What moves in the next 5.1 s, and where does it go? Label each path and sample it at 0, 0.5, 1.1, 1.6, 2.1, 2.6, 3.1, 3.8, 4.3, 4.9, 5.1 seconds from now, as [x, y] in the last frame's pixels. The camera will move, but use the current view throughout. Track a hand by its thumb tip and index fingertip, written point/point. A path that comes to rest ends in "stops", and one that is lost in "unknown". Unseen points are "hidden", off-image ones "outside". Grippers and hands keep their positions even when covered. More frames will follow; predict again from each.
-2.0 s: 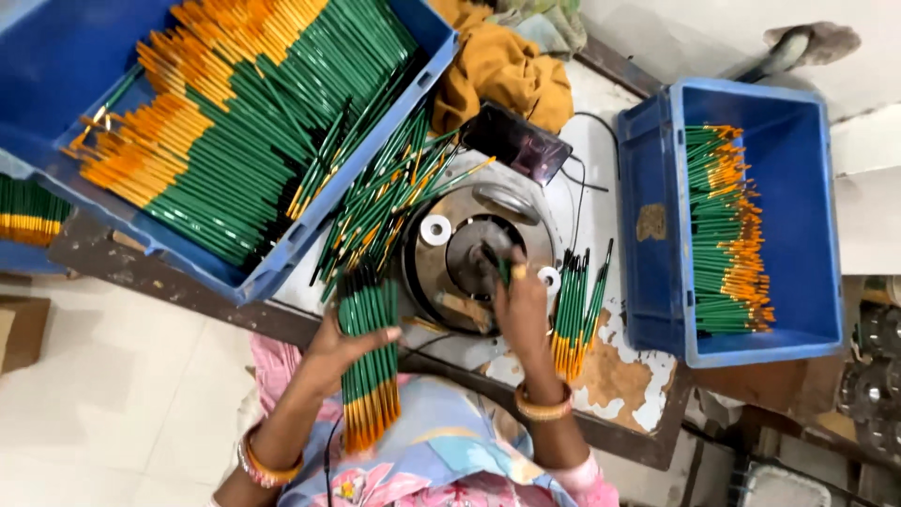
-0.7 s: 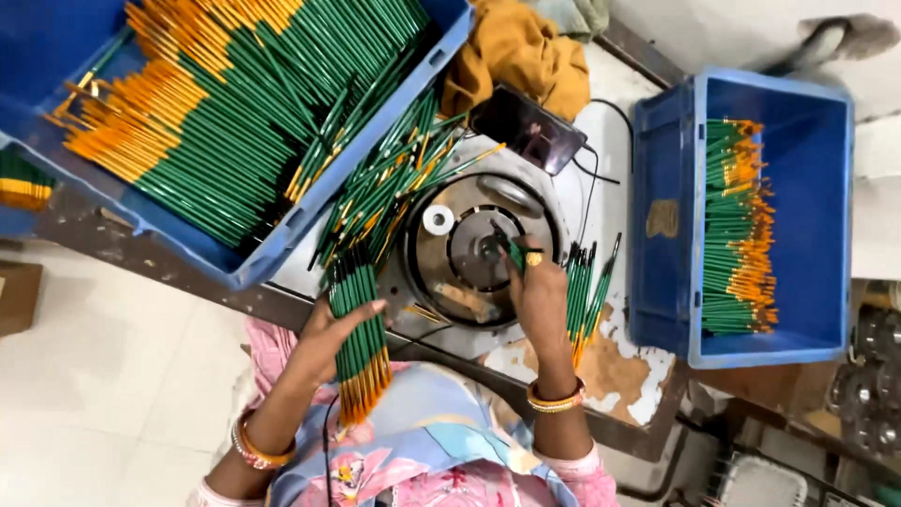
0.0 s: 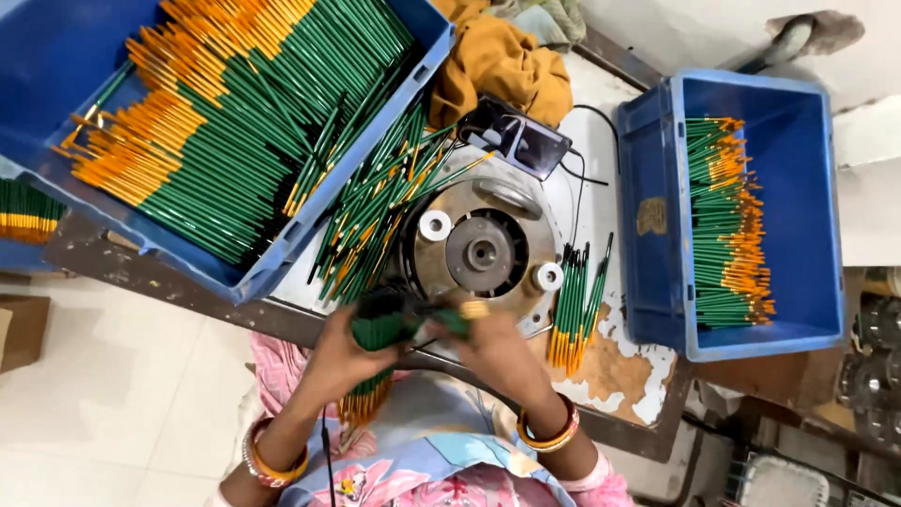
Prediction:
large bunch of green paintbrushes: [374, 345] [351, 353] [361, 350] [375, 353] [354, 334] [352, 350] [359, 348] [366, 343] [360, 348] [361, 335] [366, 335]
small bunch of green paintbrushes: [450, 320] [498, 262] [501, 255] [497, 264] [593, 270] [496, 262] [505, 255] [502, 257] [500, 258] [523, 270] [501, 252]
left hand: [398, 348]/[392, 319] [378, 322]/[367, 305] [383, 340]/[379, 320] [404, 359]/[398, 333] [386, 324]/[380, 305] [369, 321]/[362, 305] [381, 328]/[371, 297] [377, 319]/[375, 302] [381, 328]/[378, 313] [390, 316]/[384, 297] [384, 318]/[381, 304]
right hand: [461, 306]/[469, 293] [502, 273]/[508, 244] [496, 267]/[504, 247] [493, 271]/[497, 252] [539, 274]/[542, 269] [495, 270]/[502, 247] [492, 266]/[499, 246] [505, 268]/[506, 244] [499, 266]/[506, 245] [515, 271]/[524, 257] [499, 270]/[504, 243]

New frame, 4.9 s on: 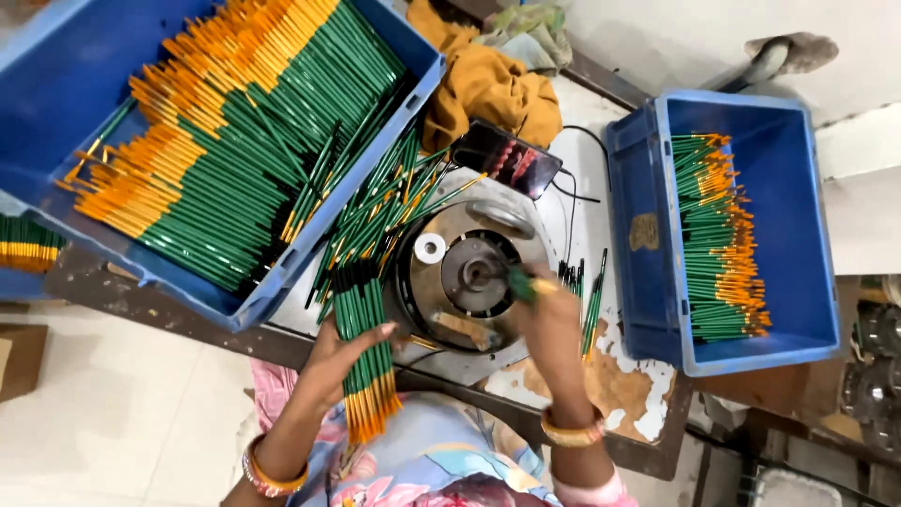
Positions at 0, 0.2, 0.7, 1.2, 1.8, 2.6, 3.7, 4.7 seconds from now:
large bunch of green paintbrushes: [365, 352] [369, 351] [365, 362] [368, 350] [368, 357] [405, 356] [343, 363] [350, 370]
small bunch of green paintbrushes: [522, 284] [500, 267] [497, 271] [564, 300] [496, 274] [507, 310] [598, 271] [512, 300]
left hand: [392, 333]/[386, 314] [386, 334]/[384, 321] [389, 342]/[383, 326] [399, 336]/[391, 322] [385, 337]/[381, 322] [430, 353]/[422, 328] [371, 352]/[366, 336] [379, 358]/[373, 337]
right hand: [514, 285]/[523, 271] [499, 284]/[503, 258] [496, 282]/[504, 260] [498, 305]/[499, 298] [493, 282]/[505, 261] [476, 305]/[478, 311] [549, 286]/[549, 281] [481, 322]/[479, 311]

